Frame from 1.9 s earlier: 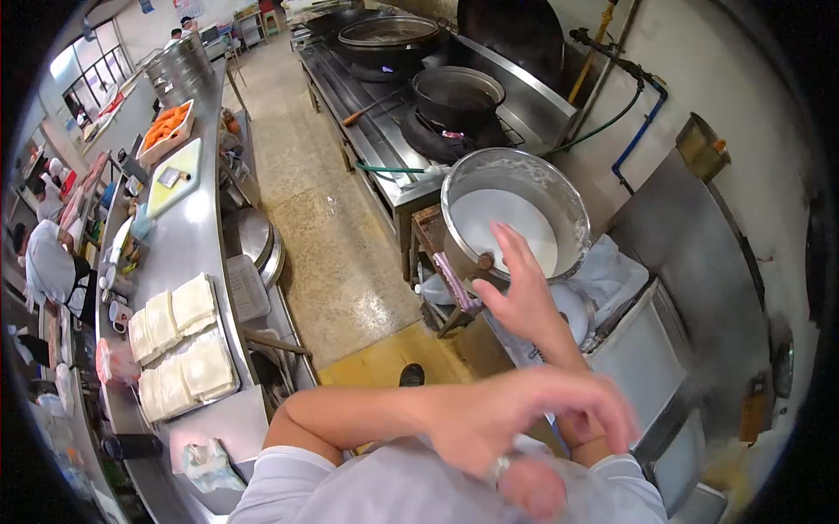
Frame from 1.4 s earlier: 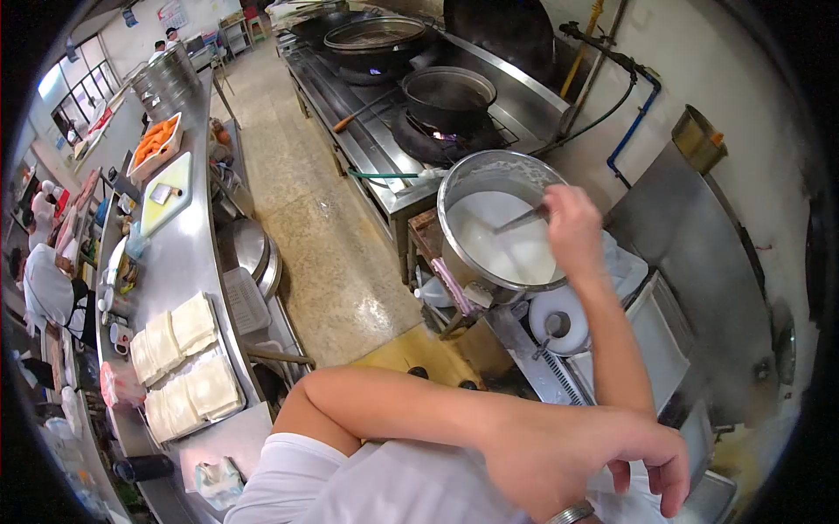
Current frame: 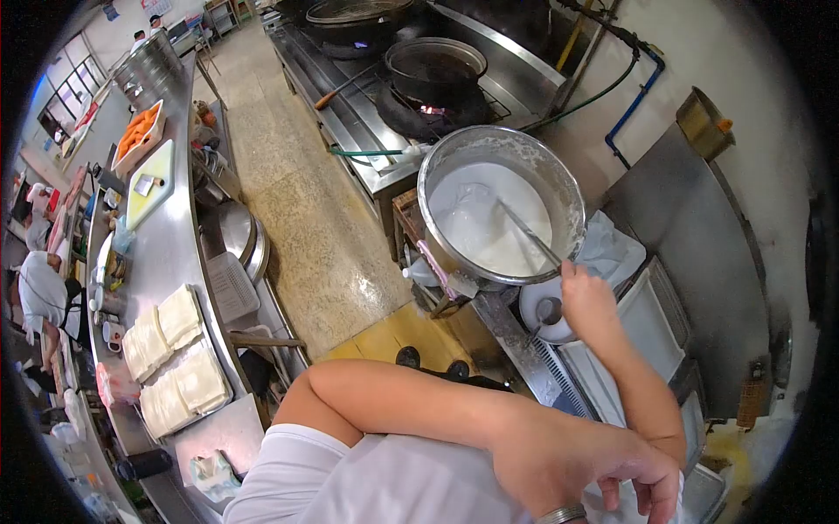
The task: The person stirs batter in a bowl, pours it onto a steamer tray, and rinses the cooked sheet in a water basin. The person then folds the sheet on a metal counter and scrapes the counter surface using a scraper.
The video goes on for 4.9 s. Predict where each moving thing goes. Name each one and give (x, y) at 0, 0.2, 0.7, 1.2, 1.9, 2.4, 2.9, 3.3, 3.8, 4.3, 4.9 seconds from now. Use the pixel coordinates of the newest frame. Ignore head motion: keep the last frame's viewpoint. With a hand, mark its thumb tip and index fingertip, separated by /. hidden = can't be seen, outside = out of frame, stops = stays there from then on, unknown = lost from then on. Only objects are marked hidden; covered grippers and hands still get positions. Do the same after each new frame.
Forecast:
long metal ladle with wooden handle: (530, 233) (548, 249) (508, 239) (557, 261) (560, 255) (529, 257) (532, 243) (547, 256) (571, 261) (522, 170) (443, 164)
small metal measuring cup with handle: (548, 310) (548, 310) (548, 310) (548, 310) (548, 310) (548, 310) (548, 310) (548, 310) (548, 310) (556, 302) (555, 190)
left hand: outside outside/(636, 483) (486, 275)/(475, 260) (481, 277)/(475, 263) (474, 276)/(476, 263) (481, 275)/(478, 263) (492, 277)/(488, 260) (599, 318)/(614, 309) (617, 264)/(626, 267) (548, 156)/(554, 149) (457, 147)/(458, 138)
right hand: (573, 289)/(573, 274) (586, 288)/(589, 279) (550, 301)/(554, 278) (591, 279)/(602, 281) (602, 282)/(604, 282) (574, 289)/(572, 299) (591, 325)/(583, 322) (618, 363)/(613, 336) (552, 330)/(546, 333) (557, 314)/(556, 315) (573, 215)/(569, 213)

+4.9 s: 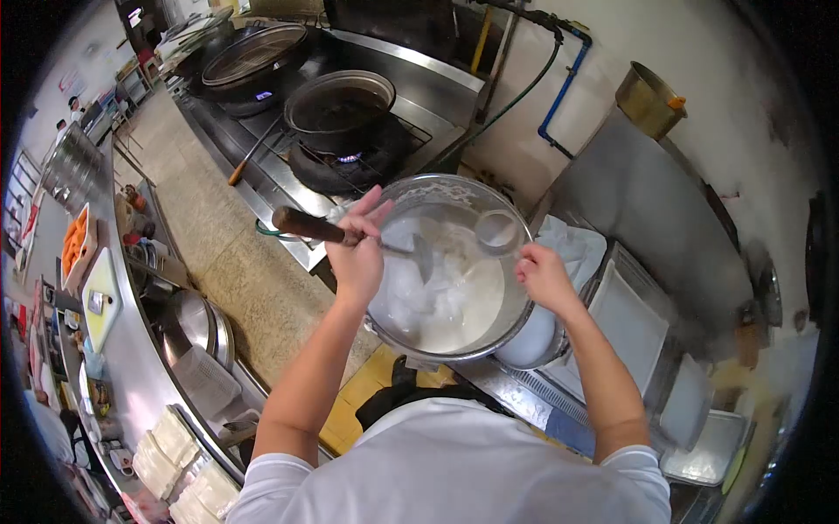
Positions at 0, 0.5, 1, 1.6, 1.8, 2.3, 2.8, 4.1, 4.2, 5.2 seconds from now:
long metal ladle with wooden handle: (367, 241) (348, 307) (351, 303) (422, 348) stops
small metal measuring cup with handle: (497, 232) (446, 226) (426, 262) (495, 263) (550, 284) (640, 339) (646, 347) (650, 347) (652, 336) (677, 373)
left hand: (374, 236)/(371, 231) (362, 303)/(359, 300) (358, 295)/(353, 287) (402, 356)/(406, 368) (443, 364)/(469, 363) (594, 385)/(591, 382) (595, 392)/(592, 391) (576, 371)/(573, 372) (583, 372)/(581, 372) (637, 329)/(627, 302)
right hand: (522, 265)/(517, 262) (465, 242)/(465, 237) (451, 271)/(450, 266) (531, 289)/(524, 288) (584, 314)/(574, 311) (652, 361)/(649, 364) (644, 364)/(643, 363) (644, 368)/(644, 366) (647, 358)/(647, 352) (662, 404)/(668, 390)

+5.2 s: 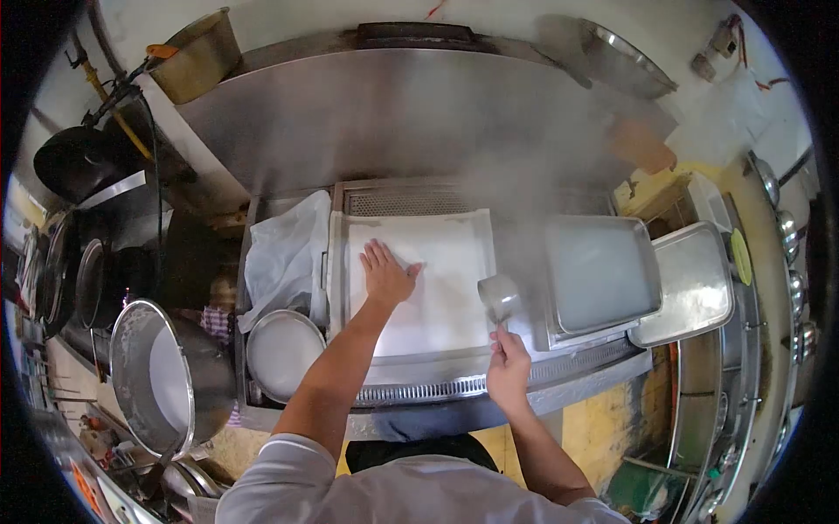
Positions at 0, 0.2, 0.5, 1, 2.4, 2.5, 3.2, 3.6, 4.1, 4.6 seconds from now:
small metal measuring cup with handle: (498, 295) (507, 299) (506, 300) (460, 270) (284, 372) stops
left hand: (417, 264)/(380, 243) (455, 259)/(420, 233) (467, 273)/(449, 243) (302, 343)/(291, 332) (314, 484)/(309, 478) (318, 495)/(315, 490) outside outside outside outside
right hand: (501, 351)/(497, 327) (510, 354)/(506, 329) (509, 355)/(505, 328) (476, 324)/(470, 297) (325, 477)/(318, 468) (323, 490)/(316, 483) outside outside outside outside

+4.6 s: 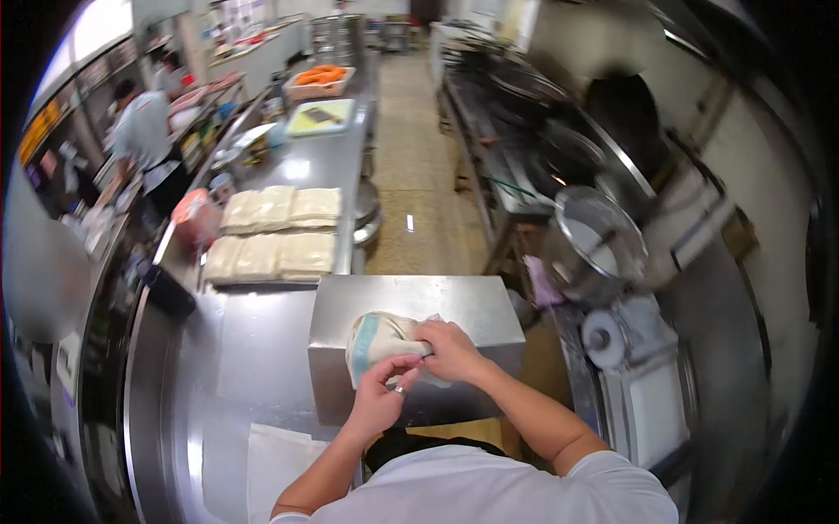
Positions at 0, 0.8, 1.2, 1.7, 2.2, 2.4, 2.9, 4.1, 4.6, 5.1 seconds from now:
stainless steel steamer lid: (413, 341) (650, 452) (668, 427) (670, 399) stops
white and teal rag: (383, 342) (672, 437) (694, 415) (695, 388) (690, 390) stops
white steaming cloth: (282, 465) (282, 465) (282, 465) (282, 465) (282, 465) (282, 465) (282, 465) (282, 465) (282, 465) (298, 483)
left hand: (414, 373)/(417, 362) (624, 450)/(625, 443) (644, 401)/(644, 398) (643, 366)/(641, 366) (650, 365)/(648, 365) (654, 369)/(653, 368) (641, 388)/(640, 384) (426, 522)/(412, 509) outside outside
right hand: (427, 354)/(418, 341) (675, 459)/(681, 458) (693, 422)/(697, 426) (696, 391)/(700, 399) (690, 394)/(694, 402) (687, 396)/(693, 401) (661, 404)/(671, 397) (443, 514)/(438, 491) outside outside

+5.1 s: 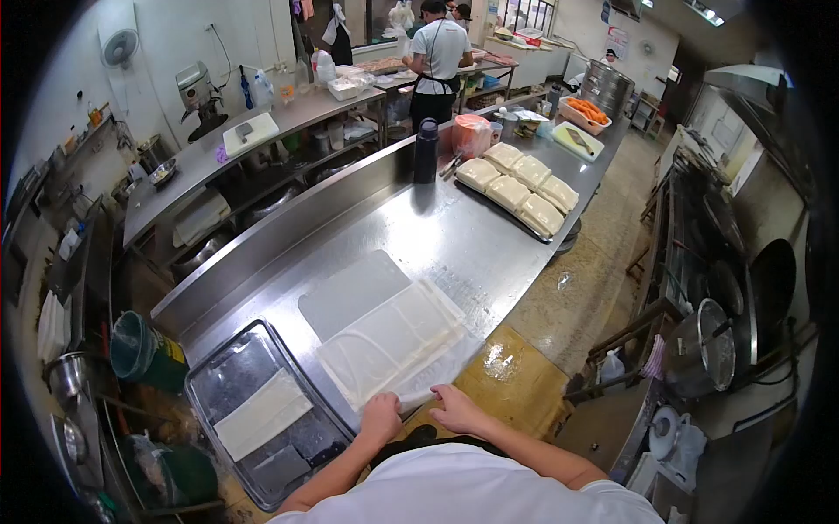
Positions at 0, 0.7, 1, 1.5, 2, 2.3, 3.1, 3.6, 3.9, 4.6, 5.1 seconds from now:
white steaming cloth: (399, 348) (394, 342) (427, 364) (473, 408) (488, 489) outside hidden outside stops
left hand: (398, 407)/(396, 403) (393, 399)/(378, 397) (443, 438)/(431, 436) (503, 487)/(494, 489) (506, 492)/(522, 490) outside unknown
right hand: (430, 410)/(434, 387) (453, 342)/(452, 340) (509, 365)/(506, 364) (574, 434)/(571, 432) outside outside unknown

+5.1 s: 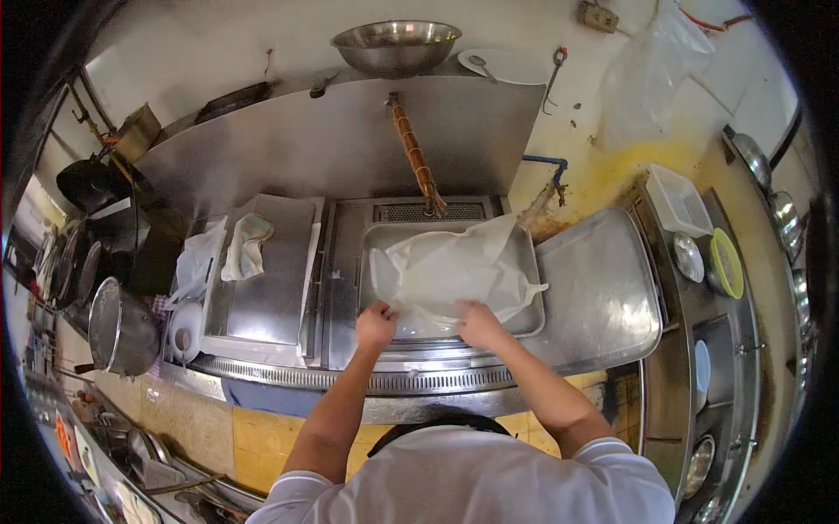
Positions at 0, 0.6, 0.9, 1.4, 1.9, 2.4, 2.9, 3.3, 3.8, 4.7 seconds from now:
white steaming cloth: (452, 272) (457, 277) (452, 275) (419, 269) (399, 272) (403, 276) (419, 279) (406, 278) (424, 285) (440, 291)
left hand: (396, 315)/(386, 308) (397, 316)/(392, 314) (417, 290)/(412, 290) (352, 229)/(355, 227) (321, 244)/(325, 228) (333, 247)/(339, 232) (370, 254)/(374, 241) (330, 243)/(332, 233) (367, 279)/(364, 275) (402, 252)/(412, 239)
right hand: (458, 321)/(458, 303) (477, 325)/(479, 321) (468, 303)/(470, 301) (464, 286)/(459, 283) (475, 271)/(470, 268) (469, 268)/(468, 266) (460, 262)/(456, 260) (476, 265)/(476, 262) (487, 282)/(487, 279) (417, 255)/(404, 250)

